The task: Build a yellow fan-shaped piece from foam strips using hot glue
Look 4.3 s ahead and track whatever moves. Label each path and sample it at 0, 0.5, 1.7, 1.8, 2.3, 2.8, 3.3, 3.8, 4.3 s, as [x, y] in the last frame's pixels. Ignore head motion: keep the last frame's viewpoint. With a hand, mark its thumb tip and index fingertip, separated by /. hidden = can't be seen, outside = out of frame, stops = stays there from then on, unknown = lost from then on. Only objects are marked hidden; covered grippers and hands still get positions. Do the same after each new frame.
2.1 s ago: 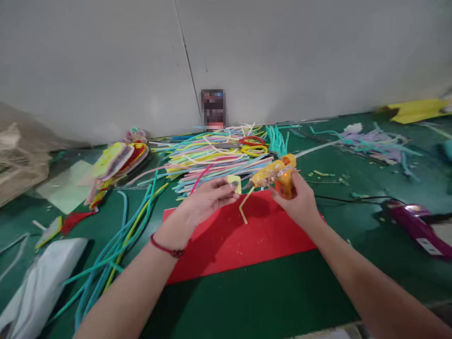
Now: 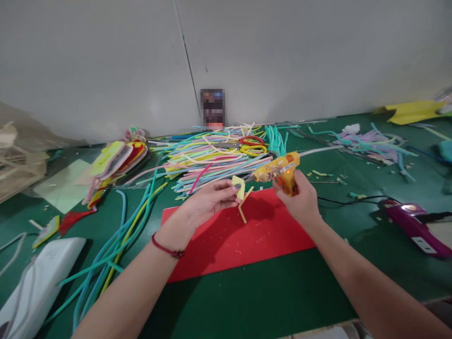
orange hot glue gun: [281, 169] [281, 168] [280, 168] [280, 168] [299, 167] [300, 171] stops
yellow fan-shaped piece: [239, 186] [242, 190] [248, 197] [250, 198] [240, 198] [236, 204] [230, 190] [226, 189] [226, 188]
bent yellow strip: [241, 205] [241, 205] [241, 205] [241, 205] [241, 205] [241, 205] [241, 203] [243, 205] [241, 220]
left hand: [243, 190]/[237, 189] [245, 194]/[239, 192] [253, 201]/[247, 200] [255, 203]/[248, 203] [241, 202]/[235, 199] [237, 206]/[235, 208] [233, 192]/[229, 193] [227, 191]/[222, 189] [228, 189]/[224, 190]
right hand: [275, 183]/[287, 188] [275, 184]/[285, 187] [275, 184]/[282, 184] [275, 182]/[283, 183] [290, 174]/[303, 171] [260, 191]/[252, 187] [252, 196]/[254, 197] [255, 200]/[255, 198] [264, 221]/[260, 217]

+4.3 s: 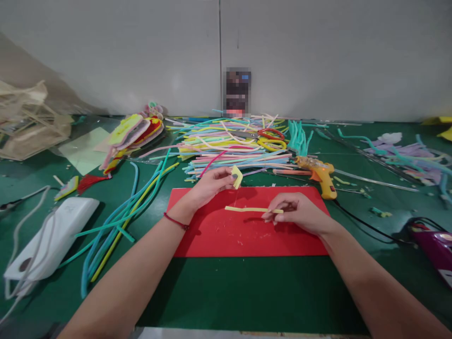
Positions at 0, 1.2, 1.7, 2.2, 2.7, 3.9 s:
yellow fan-shaped piece: [237, 177] [251, 210] [251, 212] [252, 215] stops
bent yellow strip: [253, 210] [262, 217] [262, 218] [263, 218] [263, 218] [262, 221]
left hand: [240, 178]/[235, 179] [250, 209]/[250, 212] [250, 211]/[250, 211] [253, 211]/[250, 215] [252, 209]/[253, 209] [240, 214]/[238, 213]
right hand: [272, 217]/[268, 213] [266, 194]/[266, 203] [266, 193]/[268, 203] [265, 194]/[267, 204] [264, 195]/[266, 204] [263, 208]/[257, 211]

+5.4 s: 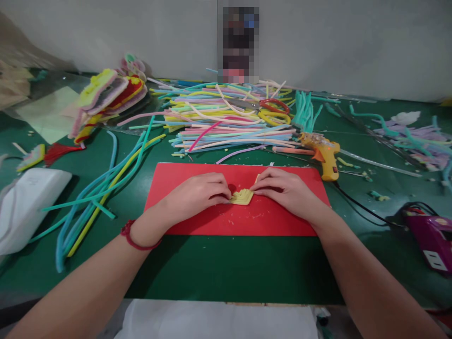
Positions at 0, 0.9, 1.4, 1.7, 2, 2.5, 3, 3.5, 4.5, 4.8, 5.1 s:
bent yellow strip: [249, 200] [250, 200] [250, 200] [250, 199] [250, 199] [250, 200] [250, 200] [250, 199] [254, 190] [250, 195] [250, 194]
left hand: [229, 196]/[230, 203] [232, 195]/[229, 200] [231, 195]/[229, 199] [229, 195]/[228, 195] [230, 196]/[229, 195] [231, 201]/[231, 197] [231, 200]/[231, 197] [231, 197]/[228, 199] [229, 190]/[229, 192] [232, 194]/[228, 191] [239, 200]/[235, 188]
right hand: [259, 188]/[250, 194] [259, 188]/[252, 194] [259, 189]/[251, 194] [260, 187]/[253, 193] [260, 187]/[251, 194] [259, 187]/[252, 194] [259, 187]/[252, 195] [258, 187]/[251, 195] [268, 168]/[267, 175] [258, 180]/[258, 181] [259, 184]/[254, 185]

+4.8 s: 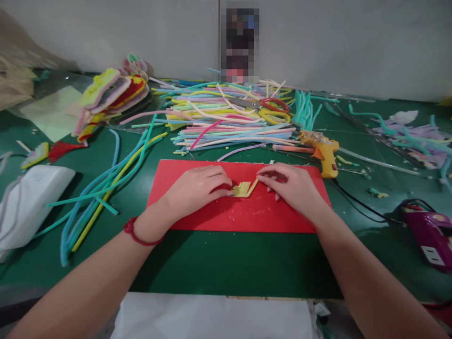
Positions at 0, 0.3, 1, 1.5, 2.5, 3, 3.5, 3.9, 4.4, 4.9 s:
yellow fan-shaped piece: [242, 189] [241, 189] [242, 189] [242, 190] [240, 188] [239, 185] [236, 183] [245, 169] [244, 168] [241, 170]
bent yellow strip: [251, 191] [250, 191] [250, 191] [250, 190] [249, 190] [248, 187] [245, 186] [254, 171] stops
left hand: [233, 190]/[229, 188] [240, 196]/[235, 185] [237, 197]/[237, 188] [239, 198]/[237, 188] [237, 195]/[240, 182] [227, 188]/[242, 179] [225, 175]/[232, 166] [218, 167]/[225, 158] [223, 173]/[226, 175] [239, 197]/[246, 191]
right hand: [258, 177]/[258, 178] [259, 181]/[254, 182] [259, 181]/[252, 184] [258, 181]/[252, 186] [263, 176]/[254, 179] [264, 177]/[259, 179] [261, 176]/[258, 181] [273, 166]/[270, 168] stops

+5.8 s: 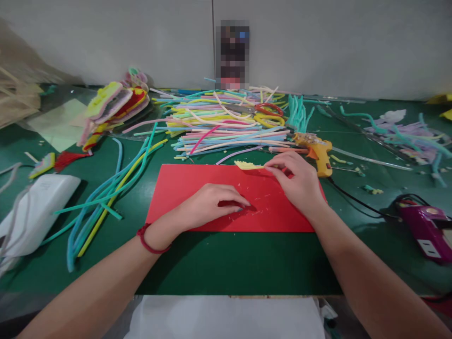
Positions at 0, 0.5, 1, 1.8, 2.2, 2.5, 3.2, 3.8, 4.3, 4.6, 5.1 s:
yellow fan-shaped piece: [246, 166] [248, 161] [252, 161] [232, 187] [232, 187] [233, 187] [233, 189] stops
bent yellow strip: [256, 168] [258, 165] [261, 164] [243, 190] [243, 188] [243, 188] [240, 191] stops
left hand: [242, 208]/[253, 208] [228, 178]/[230, 178] [164, 143]/[165, 120] [226, 177]/[228, 177] [237, 195]/[237, 182] [236, 194]/[238, 183] [234, 195]/[237, 183] [221, 192]/[222, 190] [223, 188]/[222, 190] stops
right hand: [269, 165]/[265, 170] [272, 163]/[268, 167] [274, 162]/[270, 166] [254, 179]/[254, 177] [254, 179]/[254, 182] [255, 177]/[253, 180] [249, 184]/[244, 187] stops

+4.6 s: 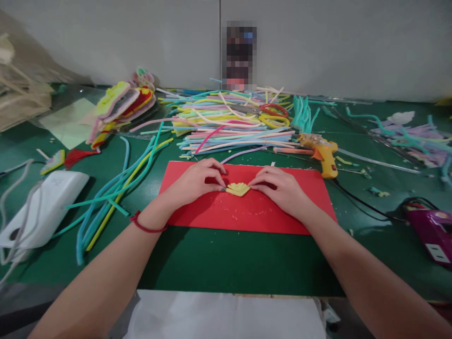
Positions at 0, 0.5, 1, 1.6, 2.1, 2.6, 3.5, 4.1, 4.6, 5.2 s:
left hand: [228, 187]/[224, 190] [228, 184]/[226, 188] [227, 181]/[227, 186] [228, 181]/[231, 177] [227, 182]/[231, 182] [227, 182]/[230, 184] [228, 181]/[231, 184] [228, 182]/[230, 188] [228, 181]/[229, 188] [244, 191]/[239, 189]

